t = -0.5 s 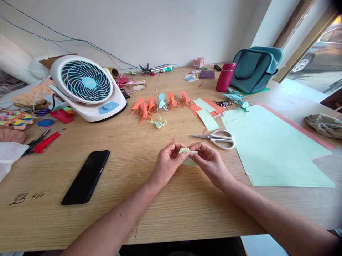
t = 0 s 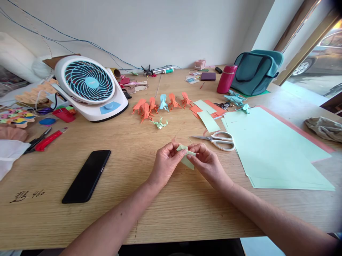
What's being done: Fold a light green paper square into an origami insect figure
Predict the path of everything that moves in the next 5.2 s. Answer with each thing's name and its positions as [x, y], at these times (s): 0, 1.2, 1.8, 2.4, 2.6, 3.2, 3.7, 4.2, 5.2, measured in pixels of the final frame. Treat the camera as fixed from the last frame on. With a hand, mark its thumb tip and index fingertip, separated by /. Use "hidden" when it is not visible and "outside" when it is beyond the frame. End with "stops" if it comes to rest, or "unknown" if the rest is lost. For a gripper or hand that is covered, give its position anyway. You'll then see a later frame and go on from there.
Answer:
light green folded origami paper: [186, 156] [186, 167] [191, 171] [187, 160] [188, 161] [191, 161] stops
left hand: [189, 150]/[186, 153] [191, 155]/[189, 160] [198, 159]/[194, 158] [192, 154]/[188, 155] [188, 153]/[186, 153] [185, 156]/[182, 158] [184, 156]/[183, 159] [185, 156]/[184, 158] [181, 155]/[180, 156]
right hand: [188, 154]/[190, 153] [192, 156]/[193, 156] [194, 159]/[193, 154] [186, 162]/[188, 156] [187, 161]/[187, 159] [191, 162]/[188, 161] stops

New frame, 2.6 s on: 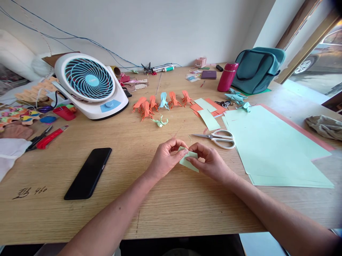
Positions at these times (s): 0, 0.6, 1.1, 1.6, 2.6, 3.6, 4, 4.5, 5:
light green folded origami paper: [188, 159] [191, 159] [191, 158] [192, 158] [192, 158] [190, 155] [188, 156] [188, 154] [186, 149]
left hand: [188, 151]/[186, 151] [185, 154]/[183, 155] [184, 154]/[184, 156] [185, 153]/[184, 156] [181, 152]/[180, 154] [190, 150]/[183, 153] [188, 151]/[185, 150] [189, 151]/[186, 153] [186, 150]/[185, 150]
right hand: [187, 159]/[187, 157] [191, 159]/[189, 159] [191, 158]/[190, 158] [192, 158]/[189, 158] [191, 157]/[191, 159] [189, 151]/[194, 151] [190, 151]/[194, 154] [191, 150]/[195, 153] [191, 149]/[193, 148]

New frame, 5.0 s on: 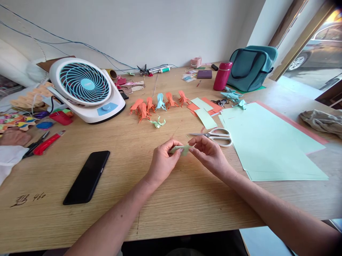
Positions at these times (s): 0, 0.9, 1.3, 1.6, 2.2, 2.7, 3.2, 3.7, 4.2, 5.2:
right hand: [188, 148]/[190, 147] [194, 149]/[190, 150] [192, 150]/[188, 149] [191, 151]/[189, 150] [191, 153]/[192, 156] [191, 153]/[191, 157] [190, 151]/[192, 152] [185, 150]/[194, 156] [185, 150]/[187, 155] [186, 151]/[195, 158]

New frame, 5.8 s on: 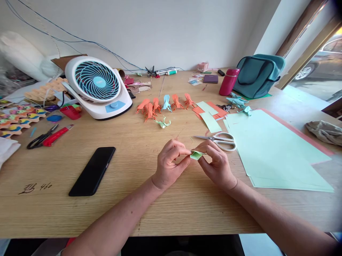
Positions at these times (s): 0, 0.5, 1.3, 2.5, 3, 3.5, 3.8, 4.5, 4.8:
left hand: [191, 156]/[191, 156] [196, 154]/[188, 156] [191, 150]/[187, 152] [191, 150]/[183, 153] [196, 160]/[185, 158] [193, 151]/[189, 153] [191, 152]/[192, 151] [192, 150]/[189, 153] [190, 149]/[187, 152]
right hand: [198, 154]/[194, 155] [191, 155]/[196, 161] [193, 152]/[200, 161] [191, 155]/[194, 160] [192, 158]/[190, 161] [196, 154]/[191, 152] [198, 155]/[191, 150] [194, 153]/[193, 157] [192, 153]/[196, 159]

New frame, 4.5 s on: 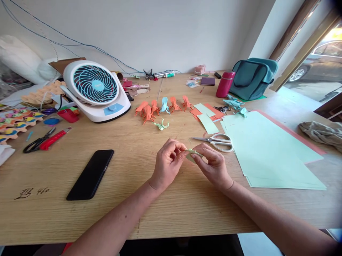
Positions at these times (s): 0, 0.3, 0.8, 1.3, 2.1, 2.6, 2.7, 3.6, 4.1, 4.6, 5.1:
light green folded origami paper: [193, 154] [192, 155] [191, 155] [190, 156] [190, 156] [186, 161] [186, 161] [189, 154] [185, 151] [186, 153] [186, 154]
left hand: [189, 151]/[187, 154] [188, 150]/[185, 154] [184, 148]/[182, 154] [189, 149]/[185, 153] [193, 152]/[186, 156] [190, 150]/[188, 153] [189, 149]/[187, 152] [189, 151]/[182, 154] [183, 147]/[177, 152] [185, 150]/[179, 154] [187, 153]/[181, 157]
right hand: [192, 155]/[191, 158] [190, 155]/[194, 160] [186, 155]/[191, 159] [187, 156]/[189, 141] [187, 160]/[188, 161] [183, 166]/[182, 164] [182, 167]/[182, 166] [190, 156]/[184, 157] [193, 152]/[184, 160] [190, 153]/[188, 162] [196, 145]/[192, 143]

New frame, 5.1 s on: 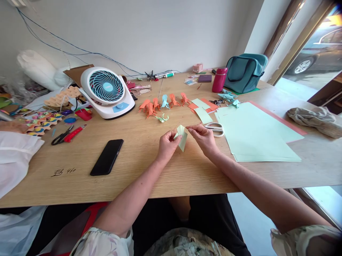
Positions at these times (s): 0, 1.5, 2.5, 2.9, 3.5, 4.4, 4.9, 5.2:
left hand: [183, 136]/[178, 140] [186, 137]/[179, 142] [183, 134]/[177, 138] [181, 131]/[174, 136] [179, 131]/[177, 132] [179, 132]/[178, 136] [182, 139]/[177, 128] [179, 137]/[184, 130]
right hand: [188, 129]/[186, 129] [187, 130]/[186, 132] [185, 135]/[184, 140] [181, 140]/[182, 145] [181, 144]/[180, 132] [185, 139]/[184, 137] stops

